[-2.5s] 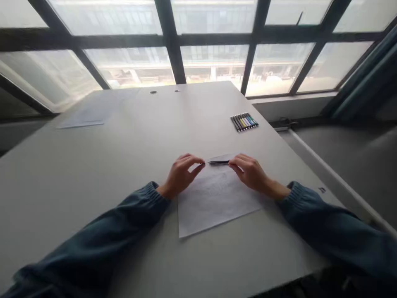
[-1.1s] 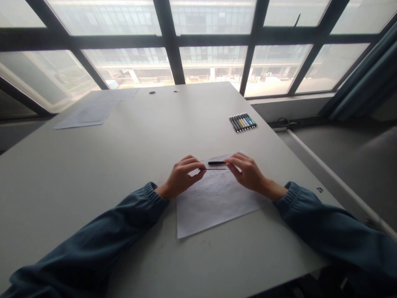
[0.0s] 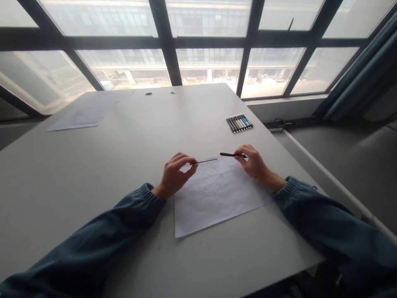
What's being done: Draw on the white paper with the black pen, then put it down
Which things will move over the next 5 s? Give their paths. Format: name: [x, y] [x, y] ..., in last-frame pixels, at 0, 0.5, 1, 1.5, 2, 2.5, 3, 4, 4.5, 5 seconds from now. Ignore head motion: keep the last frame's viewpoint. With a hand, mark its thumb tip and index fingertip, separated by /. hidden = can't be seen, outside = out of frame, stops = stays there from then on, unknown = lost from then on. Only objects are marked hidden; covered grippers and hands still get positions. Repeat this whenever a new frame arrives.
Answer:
black pen: [234, 155] [234, 155] [234, 155] [231, 156] [222, 163] [221, 164] [218, 167] stops
left hand: [197, 164]/[197, 165] [195, 162]/[195, 163] [195, 162]/[195, 163] [196, 163]/[197, 164] [201, 167]/[201, 166] [202, 168]/[202, 168] [204, 170]/[201, 168] [205, 173]/[202, 167] [195, 162]/[194, 170] [202, 167]/[200, 169]
right hand: [236, 156]/[234, 157] [236, 157]/[234, 157] [236, 156]/[234, 157] [235, 157]/[233, 157] [226, 164]/[225, 164] [225, 165]/[224, 165] [224, 168]/[221, 167] [221, 171]/[221, 171] stops

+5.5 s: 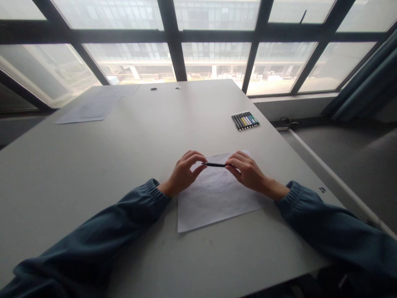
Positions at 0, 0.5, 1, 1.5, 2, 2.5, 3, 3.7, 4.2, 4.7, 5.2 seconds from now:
black pen: [222, 166] [222, 166] [223, 166] [223, 165] [223, 166] [223, 166] [223, 166] [224, 166] [223, 165] [225, 161] [250, 162]
left hand: [208, 167]/[207, 163] [203, 161]/[198, 172] [208, 166]/[205, 166] [209, 169]/[208, 156] [204, 163]/[201, 171] [207, 167]/[207, 165] [206, 165]/[201, 174] [208, 168]/[208, 166] [207, 167]/[206, 166] [206, 166]/[204, 166] [205, 166]/[206, 169]
right hand: [227, 168]/[226, 169] [227, 168]/[227, 169] [227, 168]/[227, 169] [227, 168]/[227, 169] [227, 168]/[227, 169] [227, 167]/[227, 168] [227, 168]/[226, 168] [228, 168]/[227, 169] [226, 171]/[225, 165] [231, 165]/[231, 159] [253, 140]/[256, 147]

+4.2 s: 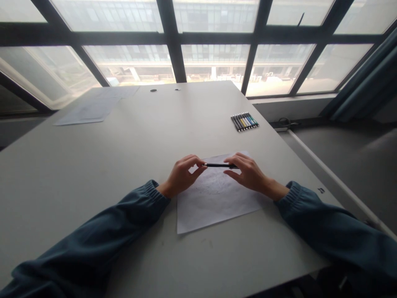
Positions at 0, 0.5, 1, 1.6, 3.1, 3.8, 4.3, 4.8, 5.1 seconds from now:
black pen: [222, 166] [224, 162] [249, 163] [251, 170] [249, 151] [245, 165] [244, 165] [239, 166] [230, 171]
left hand: [206, 168]/[205, 167] [206, 167]/[204, 167] [204, 167]/[206, 170] [206, 171]/[210, 169] [208, 176]/[213, 171] [209, 176]/[213, 171] [208, 176]/[213, 171] [208, 171]/[210, 158] [212, 177]/[213, 169]
right hand: [225, 172]/[224, 166] [230, 166]/[230, 160] [252, 141]/[255, 148] [249, 145]/[244, 146] [249, 144]/[243, 149] [226, 169]/[233, 171] [228, 168]/[235, 171] [230, 165]/[226, 163] [224, 173]/[224, 171]

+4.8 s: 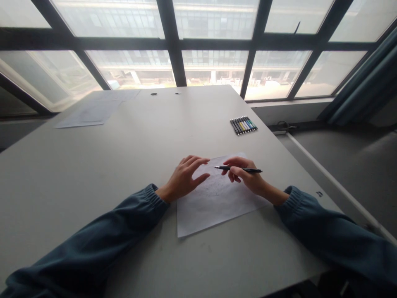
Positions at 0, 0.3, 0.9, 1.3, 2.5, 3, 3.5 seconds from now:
black pen: [239, 170] [230, 175] [220, 163] [217, 162] [230, 133] [230, 132] [230, 128]
left hand: [209, 174]/[210, 162] [213, 181]/[213, 173] [204, 168]/[203, 167] [202, 165]/[201, 164] [190, 158]/[190, 149] [191, 160]/[194, 152] [192, 162]/[196, 156]
right hand: [230, 169]/[227, 167] [224, 178]/[224, 174] [241, 154]/[227, 160] [237, 157]/[230, 160] [242, 138]/[241, 141] [236, 138]/[238, 138] [235, 136]/[237, 137]

